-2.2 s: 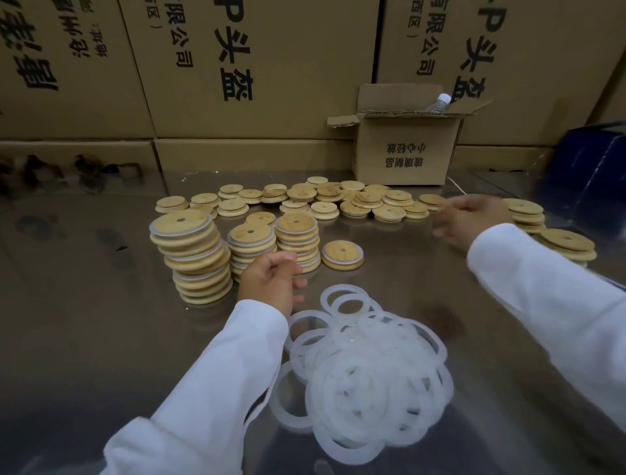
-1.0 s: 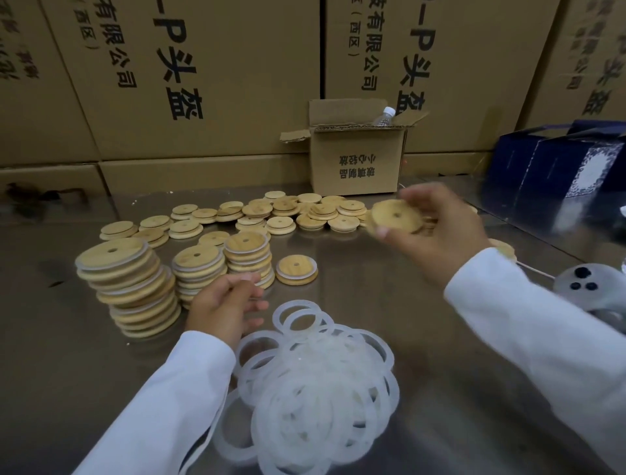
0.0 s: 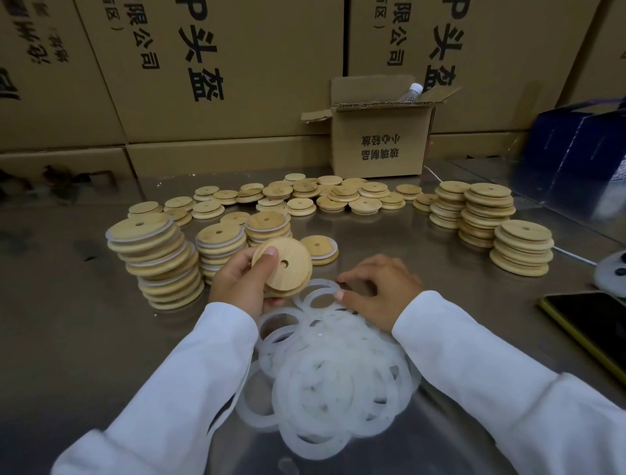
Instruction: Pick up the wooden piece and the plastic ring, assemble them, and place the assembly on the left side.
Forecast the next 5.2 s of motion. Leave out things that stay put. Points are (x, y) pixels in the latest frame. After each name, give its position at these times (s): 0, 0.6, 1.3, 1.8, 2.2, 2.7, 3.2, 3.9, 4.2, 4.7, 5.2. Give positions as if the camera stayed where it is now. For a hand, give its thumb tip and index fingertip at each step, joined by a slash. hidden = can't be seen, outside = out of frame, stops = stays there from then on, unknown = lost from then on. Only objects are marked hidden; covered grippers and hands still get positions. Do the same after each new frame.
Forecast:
round wooden lid with hole: (283, 265) (269, 259) (311, 271) (316, 275) (316, 277) (315, 279) (313, 277) (306, 268) (312, 263) (321, 275) (312, 279)
translucent plastic ring: (324, 301) (327, 264) (312, 268) (316, 271) (321, 270) (317, 271) (317, 271) (311, 264) (312, 263) (322, 274) (313, 279)
left hand: (270, 245)/(277, 248) (257, 241)/(260, 242) (296, 252)/(307, 252) (299, 252)/(315, 254) (302, 254)/(314, 259) (302, 254)/(313, 255) (297, 254)/(309, 254) (287, 248)/(304, 250) (297, 249)/(308, 242) (325, 275)/(321, 260) (322, 274)/(320, 254)
right hand: (333, 290)/(333, 282) (339, 261)/(346, 263) (331, 260)/(331, 261) (335, 251)/(335, 259) (343, 248)/(339, 259) (340, 249)/(336, 257) (342, 251)/(336, 262) (333, 252)/(329, 262) (332, 250)/(338, 247) (340, 252)/(343, 255) (330, 254)/(333, 262)

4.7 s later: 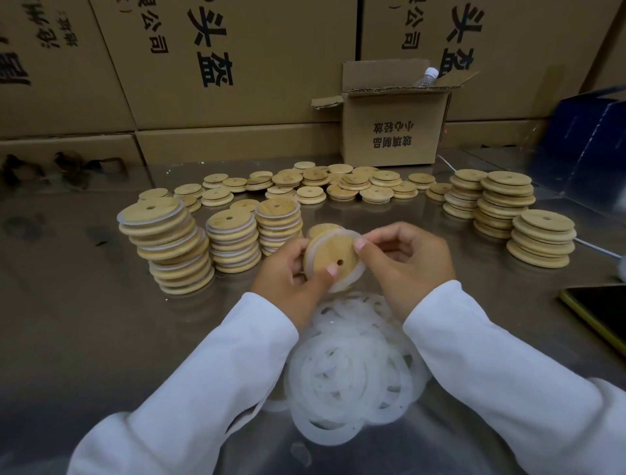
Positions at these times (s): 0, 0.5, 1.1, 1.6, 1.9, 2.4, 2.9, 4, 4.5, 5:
round wooden lid with hole: (335, 261) (325, 265) (321, 262) (322, 270) (321, 267) (318, 267) (323, 261) (320, 257) (332, 275) (320, 269)
translucent plastic ring: (335, 261) (326, 266) (322, 263) (323, 270) (322, 267) (320, 266) (323, 262) (320, 255) (332, 271) (320, 266)
left hand: (337, 262)/(334, 246) (335, 261)/(333, 241) (328, 257)/(328, 239) (328, 256)/(331, 246) (325, 252)/(330, 243) (322, 254)/(327, 240) (330, 252)/(325, 241) (320, 248)/(319, 236) (327, 256)/(336, 245) (329, 249)/(328, 237)
right hand: (353, 239)/(357, 241) (343, 240)/(346, 248) (344, 242)/(348, 245) (346, 247)/(351, 256) (349, 245)/(352, 252) (346, 247)/(347, 253) (351, 247)/(354, 258) (344, 249)/(350, 251) (352, 243)/(351, 249) (345, 248)/(344, 252)

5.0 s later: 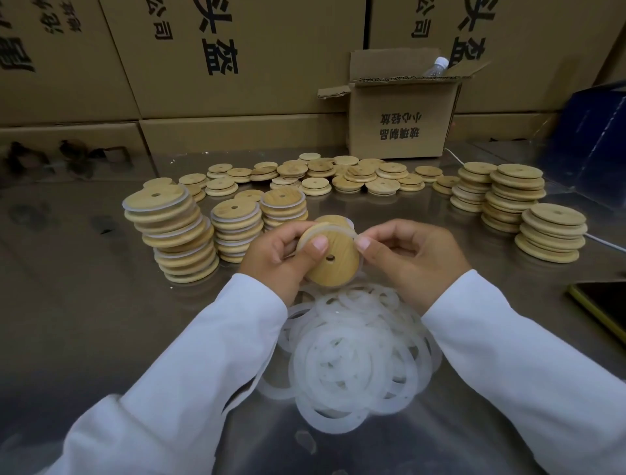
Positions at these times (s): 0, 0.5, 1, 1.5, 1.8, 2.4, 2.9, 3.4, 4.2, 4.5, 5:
round wooden lid with hole: (329, 257) (350, 245) (338, 213) stops
translucent plastic ring: (329, 254) (350, 246) (338, 215) stops
round wooden lid with hole: (556, 216) (556, 216) (556, 216) (563, 214) (566, 213) (354, 238) (314, 240) (314, 242) (342, 253) (343, 254) (336, 254)
translucent plastic ring: hidden hidden hidden hidden hidden hidden hidden (369, 279) (338, 252) (337, 253) (335, 248)
left hand: (336, 239)/(334, 227) (317, 236)/(323, 227) (294, 232)/(304, 223) (293, 236)/(305, 229) (297, 238)/(308, 232) (313, 224)/(338, 235) (304, 227)/(312, 227) (306, 227)/(312, 230) (329, 235)/(345, 229) (333, 237)/(349, 234) (324, 237)/(337, 231)
right hand: (352, 239)/(351, 242) (370, 232)/(367, 234) (350, 206)/(363, 213) (520, 183)/(521, 172) (517, 216)/(549, 206) (302, 280)/(315, 202) (353, 272)/(368, 282) (364, 259)/(366, 266) (354, 224)/(355, 227) (349, 230)/(353, 235) (356, 224)/(360, 227)

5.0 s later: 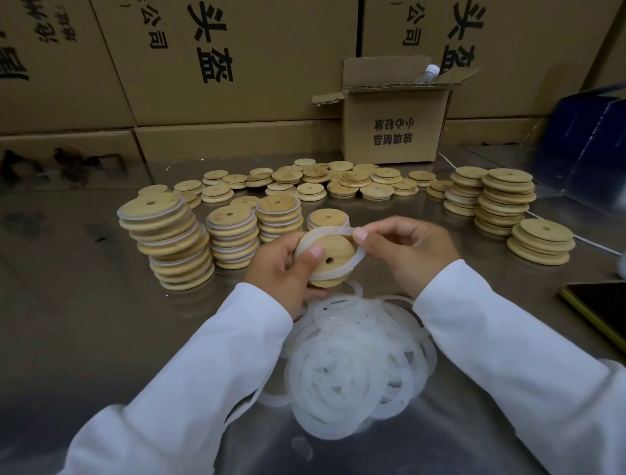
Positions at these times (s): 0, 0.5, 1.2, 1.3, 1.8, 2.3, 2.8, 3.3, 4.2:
round wooden lid with hole: (329, 261) (322, 252) (321, 254) (325, 272) (314, 258) (316, 257) (317, 269) (308, 269) (315, 267)
translucent plastic ring: (330, 254) (327, 247) (326, 251) (328, 272) (323, 254) (320, 255) (322, 265) stops
left hand: (319, 243)/(332, 236) (313, 233)/(327, 229) (320, 242)/(328, 235) (323, 248)/(332, 246) (320, 236)/(323, 225) (311, 236)/(315, 229) (322, 247)/(329, 238) (321, 248)/(328, 238) (322, 251)/(324, 241)
right hand: (350, 229)/(353, 233) (350, 226)/(352, 233) (344, 240)/(352, 243) (341, 247)/(346, 251) (343, 229)/(345, 238) (340, 242)/(345, 243) (343, 243)/(346, 251) (343, 241)/(345, 251) (346, 245)/(347, 253)

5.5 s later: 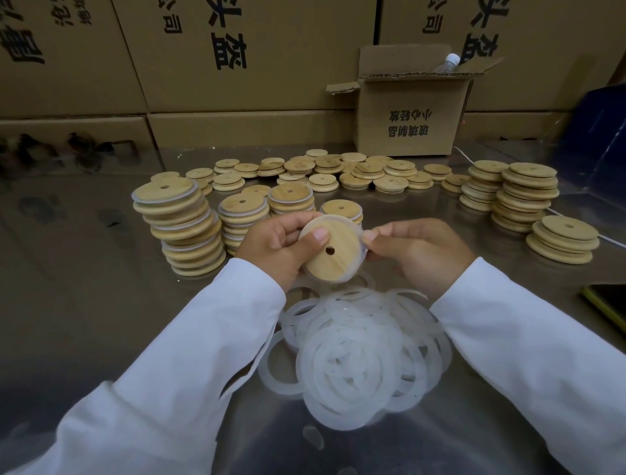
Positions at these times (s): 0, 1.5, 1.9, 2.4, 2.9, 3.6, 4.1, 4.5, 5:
round wooden lid with hole: (331, 250) (341, 267) (340, 269) (329, 254) (336, 259) (331, 256) (328, 252) stops
translucent plastic ring: (334, 250) (341, 268) (341, 270) (333, 253) (337, 259) (331, 256) (328, 253) stops
left hand: (324, 232)/(333, 221) (335, 240)/(340, 240) (334, 242)/(341, 242) (320, 224)/(331, 224) (330, 230)/(334, 226) (325, 227)/(330, 224) (319, 228)/(324, 228) (327, 228)/(323, 224) (325, 230)/(327, 222)
right hand: (357, 232)/(351, 242) (352, 236)/(359, 249) (354, 235)/(357, 246) (355, 224)/(359, 236) (355, 231)/(357, 240) (356, 246)/(362, 232) (353, 240)/(350, 250) (351, 242)/(354, 244) (349, 245)/(359, 221)

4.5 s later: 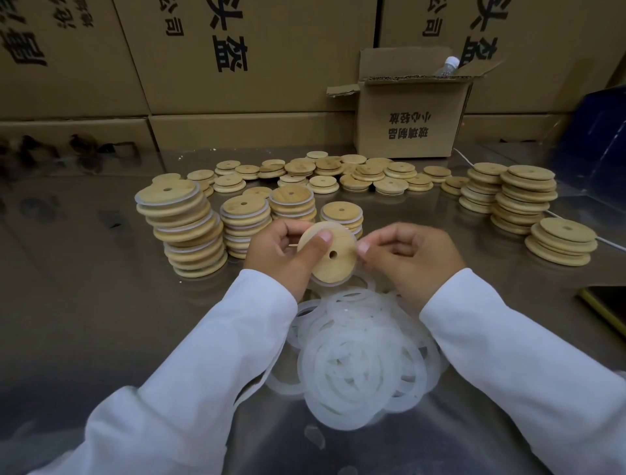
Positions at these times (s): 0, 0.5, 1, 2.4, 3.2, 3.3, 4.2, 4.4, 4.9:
round wooden lid with hole: (330, 254) (332, 252) (334, 253) (332, 259) (351, 193) (343, 195) stops
translucent plastic ring: (330, 255) (332, 253) (334, 253) (332, 259) (350, 194) (343, 197) stops
round wooden lid with hole: (565, 232) (565, 232) (565, 232) (565, 232) (565, 232) (565, 232) (557, 230) (553, 231) (497, 199)
left hand: (328, 230)/(324, 226) (326, 232)/(328, 224) (329, 230)/(338, 219) (332, 235)/(346, 222) (302, 223)/(296, 214) (302, 222)/(298, 215) (307, 228)/(313, 222) (309, 227)/(315, 221) (313, 228)/(319, 225)
right hand: (352, 244)/(355, 245) (349, 247)/(360, 224) (344, 246)/(349, 224) (356, 235)/(356, 243) (366, 181)/(372, 180) (359, 182)/(364, 187) (522, 243)/(567, 229) (517, 247)/(561, 225) (488, 202)/(498, 192)

